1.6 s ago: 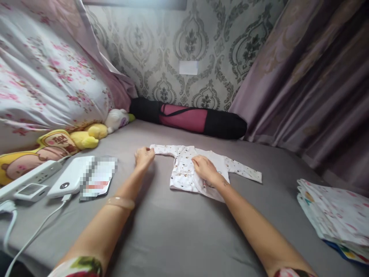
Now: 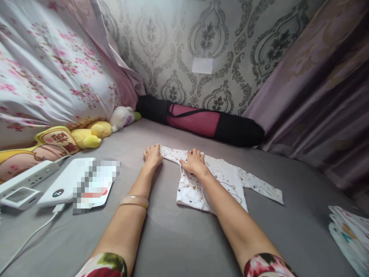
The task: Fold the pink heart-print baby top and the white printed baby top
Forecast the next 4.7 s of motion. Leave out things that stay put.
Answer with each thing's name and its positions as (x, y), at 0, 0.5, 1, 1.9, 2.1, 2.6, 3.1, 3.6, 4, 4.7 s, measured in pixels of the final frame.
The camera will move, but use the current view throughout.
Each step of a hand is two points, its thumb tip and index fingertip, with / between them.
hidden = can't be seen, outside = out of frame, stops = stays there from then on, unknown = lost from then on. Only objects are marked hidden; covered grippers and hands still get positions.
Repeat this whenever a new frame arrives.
left hand: (158, 153)/(161, 149) (158, 154)/(160, 150) (156, 152)/(157, 147) (171, 156)/(172, 152) (188, 178)/(192, 173) (204, 197)/(204, 182) (207, 209)/(209, 193) (207, 206)/(209, 193) (195, 158)/(199, 158) (205, 164)/(203, 157)
right hand: (181, 160)/(187, 153) (175, 159)/(180, 151) (162, 157)/(162, 151) (198, 177)/(201, 167) (203, 186)/(205, 172) (221, 183)/(222, 170) (235, 178)/(237, 170) (246, 178)/(248, 174) stops

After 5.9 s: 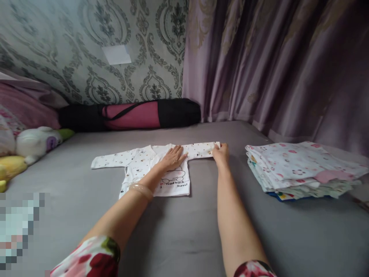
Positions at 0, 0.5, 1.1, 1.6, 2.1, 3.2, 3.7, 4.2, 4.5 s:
left hand: (186, 155)/(184, 149) (190, 160)/(184, 147) (183, 159)/(178, 146) (153, 180)/(153, 171) (148, 177)/(149, 172) (148, 178)/(148, 175) (148, 178)/(148, 175) (148, 178)/(148, 176) (141, 179)/(147, 175)
right hand: (215, 146)/(217, 144) (213, 140)/(214, 140) (197, 137)/(199, 137) (186, 140)/(186, 138) (163, 146)/(161, 144) (168, 153)/(177, 146) (163, 153)/(169, 145) (160, 155)/(163, 148) (145, 156)/(152, 147)

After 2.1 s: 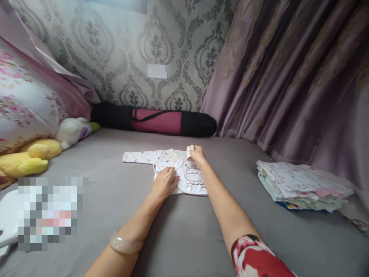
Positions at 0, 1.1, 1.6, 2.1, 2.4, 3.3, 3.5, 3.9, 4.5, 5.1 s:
left hand: (177, 176)/(177, 172) (177, 177)/(176, 174) (177, 177)/(176, 174) (177, 177)/(176, 175) (170, 177)/(175, 174) (172, 174)/(174, 173) (170, 176)/(173, 173) (168, 177)/(173, 172) (167, 174)/(172, 168) (166, 174)/(172, 170)
right hand: (189, 151)/(187, 149) (191, 158)/(196, 153) (188, 157)/(190, 151) (185, 158)/(185, 153) (172, 157)/(176, 151) (189, 163)/(192, 156) (188, 166)/(189, 157) (181, 176)/(181, 167) (178, 164)/(176, 160) (167, 156)/(170, 151)

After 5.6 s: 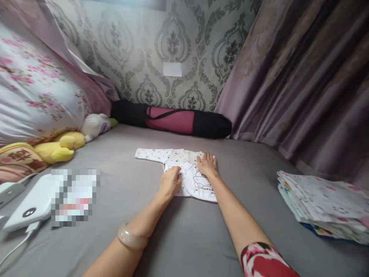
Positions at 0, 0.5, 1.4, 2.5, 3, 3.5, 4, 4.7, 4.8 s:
left hand: (176, 175)/(181, 172) (170, 166)/(175, 162) unknown
right hand: (199, 155)/(206, 153) (182, 160)/(185, 154) (182, 161)/(183, 152) (202, 148)/(190, 149) (195, 155)/(195, 146) (200, 158)/(200, 147) (203, 162)/(199, 152) (186, 160)/(189, 154) (186, 160)/(190, 154)

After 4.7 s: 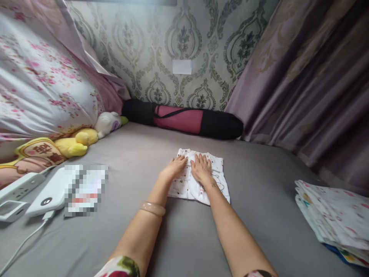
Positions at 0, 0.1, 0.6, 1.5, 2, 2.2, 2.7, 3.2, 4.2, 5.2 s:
left hand: (184, 166)/(189, 161) (183, 166)/(188, 163) (187, 169)/(190, 163) (179, 171)/(184, 171) unknown
right hand: (192, 161)/(196, 155) (192, 161)/(196, 155) (182, 145)/(184, 148) (181, 146)/(181, 148) (179, 156)/(180, 148) (178, 156)/(181, 149) (183, 157)/(184, 150) (187, 158)/(187, 152) (204, 162)/(206, 156) (222, 213)/(214, 200)

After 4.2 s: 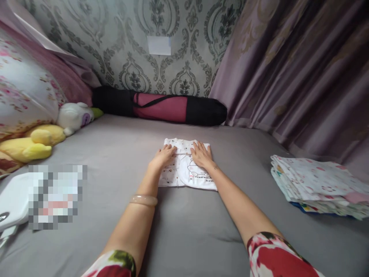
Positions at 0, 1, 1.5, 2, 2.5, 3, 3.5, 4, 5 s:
white printed baby top: (186, 162) (186, 162) (188, 164) (188, 163) (188, 164) (190, 169) (192, 182) (188, 172) (188, 170)
left hand: (175, 155)/(178, 150) (174, 163)/(176, 155) (159, 190)/(167, 189) (159, 183)/(167, 182) (159, 180)/(168, 178) (159, 188)/(169, 187) (157, 199)/(161, 195) (163, 160)/(164, 163) (165, 157)/(162, 155)
right hand: (192, 149)/(194, 143) (211, 193)/(203, 183) (220, 191)/(207, 189) (213, 183)/(206, 183) (215, 184)/(203, 180) (225, 189)/(210, 187) (231, 203)/(220, 203) (213, 163)/(211, 161) (213, 160)/(214, 160)

